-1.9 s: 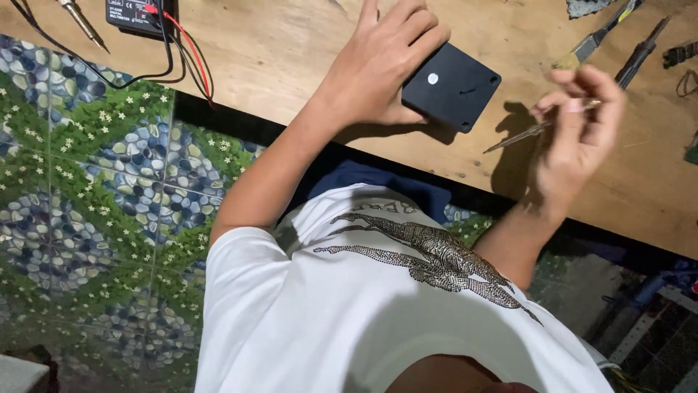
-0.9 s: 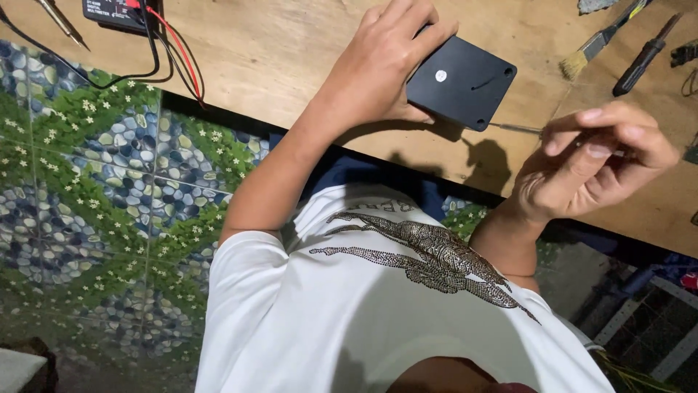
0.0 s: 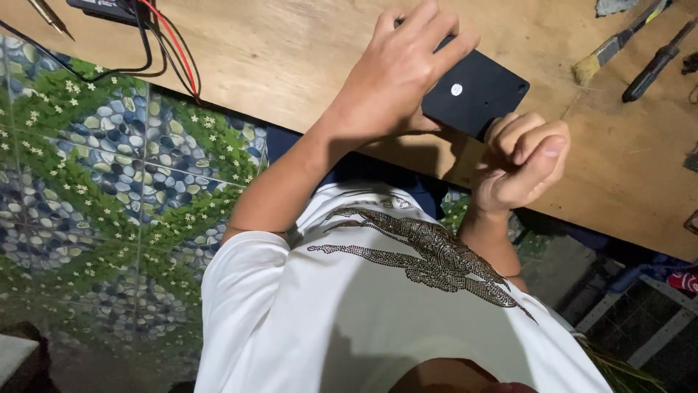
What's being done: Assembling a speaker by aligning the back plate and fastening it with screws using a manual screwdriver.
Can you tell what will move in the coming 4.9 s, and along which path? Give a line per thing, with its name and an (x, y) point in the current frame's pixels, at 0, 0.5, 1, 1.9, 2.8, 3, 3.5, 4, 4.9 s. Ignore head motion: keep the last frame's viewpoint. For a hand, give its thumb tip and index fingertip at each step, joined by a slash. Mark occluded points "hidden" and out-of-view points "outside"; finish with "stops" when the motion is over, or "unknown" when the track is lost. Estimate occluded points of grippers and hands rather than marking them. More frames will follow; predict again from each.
small black speaker box: (467, 91) (468, 89) (469, 91) (466, 90) (469, 94) (468, 95) (479, 95) (479, 91) (486, 85)
left hand: (432, 125)/(470, 40) (444, 130)/(470, 35) (446, 105)/(471, 39) (463, 115)/(466, 38) (439, 132)/(483, 26) (433, 129)/(479, 30) (442, 133)/(478, 45) (442, 133)/(474, 45) (449, 127)/(482, 37)
right hand: (559, 140)/(526, 150) (570, 138)/(532, 147) (557, 155)/(525, 153) (569, 141)/(531, 149) (580, 137)/(535, 159) (573, 131)/(531, 160) (590, 140)/(534, 152) (590, 133)/(529, 150) (529, 138)/(549, 141)

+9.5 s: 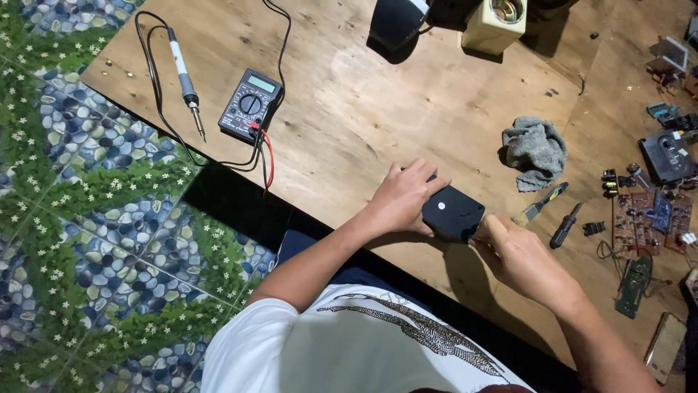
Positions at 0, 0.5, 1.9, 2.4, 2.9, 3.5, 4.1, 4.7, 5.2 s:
right hand: (478, 246)/(485, 237) (479, 241)/(488, 233) (499, 224)/(485, 248) (509, 228)/(490, 238) (516, 233)/(495, 238) (520, 233)/(500, 240) (521, 231)/(501, 238) (514, 234)/(489, 243) (515, 232)/(492, 239)

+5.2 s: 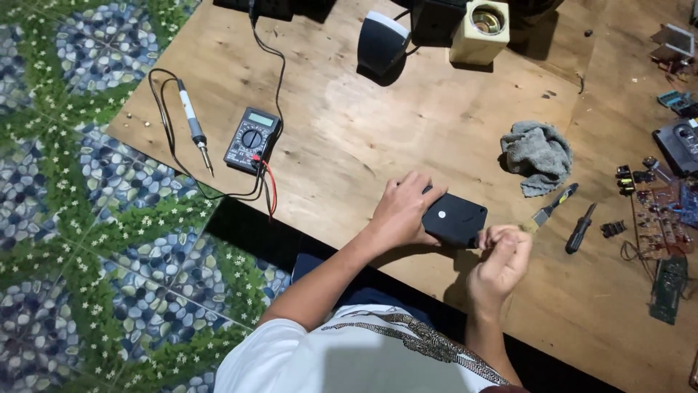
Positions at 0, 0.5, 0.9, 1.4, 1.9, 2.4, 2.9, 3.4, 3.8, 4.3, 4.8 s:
small black speaker box: (449, 218) (448, 220) (444, 219) (439, 221) (433, 216) (437, 214) (430, 225) (430, 232) (430, 236) (430, 238) (442, 209)
thin clear-handled screwdriver: (487, 243) hidden hidden hidden hidden hidden hidden hidden hidden (511, 267) hidden
left hand: (433, 247)/(440, 196) (432, 246)/(438, 196) (428, 247)/(439, 196) (423, 247)/(437, 194) (421, 245)/(432, 192) (430, 241)/(437, 186) (415, 253)/(427, 197) (417, 259)/(426, 205) (416, 265)/(427, 209) (417, 263)/(423, 208) (413, 198)/(447, 208)
right hand: (517, 235)/(496, 244) (512, 231)/(491, 244) (501, 236)/(493, 263) (487, 236)/(485, 265) (479, 223)/(474, 252) (481, 229)/(468, 244) (499, 241)/(469, 255) (504, 253)/(473, 264) (489, 243)/(471, 264) (518, 254)/(529, 249) (440, 238)/(471, 206)

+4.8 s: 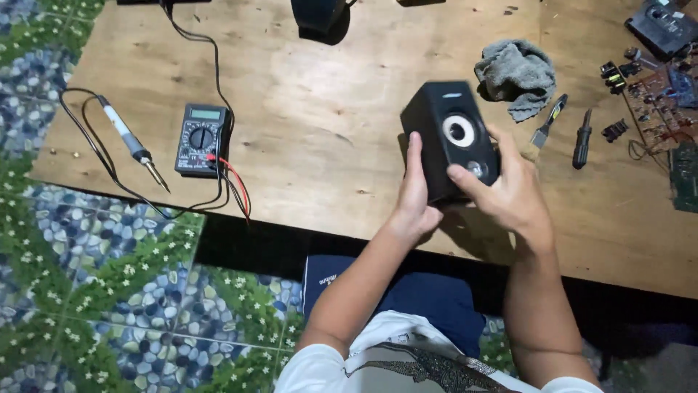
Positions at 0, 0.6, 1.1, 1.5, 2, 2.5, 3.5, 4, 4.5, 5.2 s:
small black speaker box: (450, 142) (452, 136) (456, 135) (434, 148) (435, 149) (446, 165) stops
thin clear-handled screwdriver: hidden hidden hidden (464, 222) (478, 174) (545, 138) (498, 141) (498, 141) (499, 150) (499, 152)
left hand: (413, 138)/(454, 140) (419, 146)/(462, 153) (442, 187)/(457, 187) (466, 167)/(436, 150) (454, 184)/(408, 147) (443, 206)/(415, 138) (446, 190)/(419, 142) (445, 194)/(425, 136) stops
right hand: (457, 175)/(484, 127) (456, 159)/(485, 128) (473, 158)/(496, 137) (496, 154)/(472, 171) (480, 173)/(475, 156) (570, 113)/(582, 102) (484, 138)/(497, 128) (492, 149)/(497, 135) (490, 148)/(498, 142) (495, 156)/(499, 147)

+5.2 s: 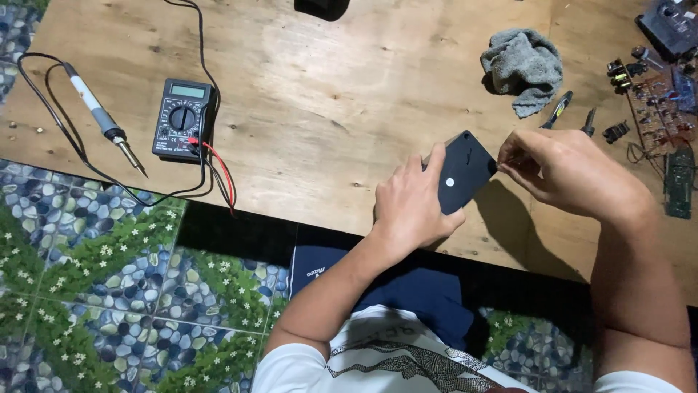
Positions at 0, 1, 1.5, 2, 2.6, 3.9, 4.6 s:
left hand: (456, 208)/(434, 145) (453, 211)/(433, 143) (453, 213)/(435, 145) (454, 211)/(435, 147) (454, 210)/(437, 147) (462, 220)/(435, 155) (466, 225)/(436, 156)
right hand: (510, 169)/(515, 160) (512, 173)/(513, 163) (519, 178)/(517, 163) (506, 172)/(507, 154) (500, 169)/(511, 162) (548, 122)/(534, 165) (567, 126)/(538, 161)

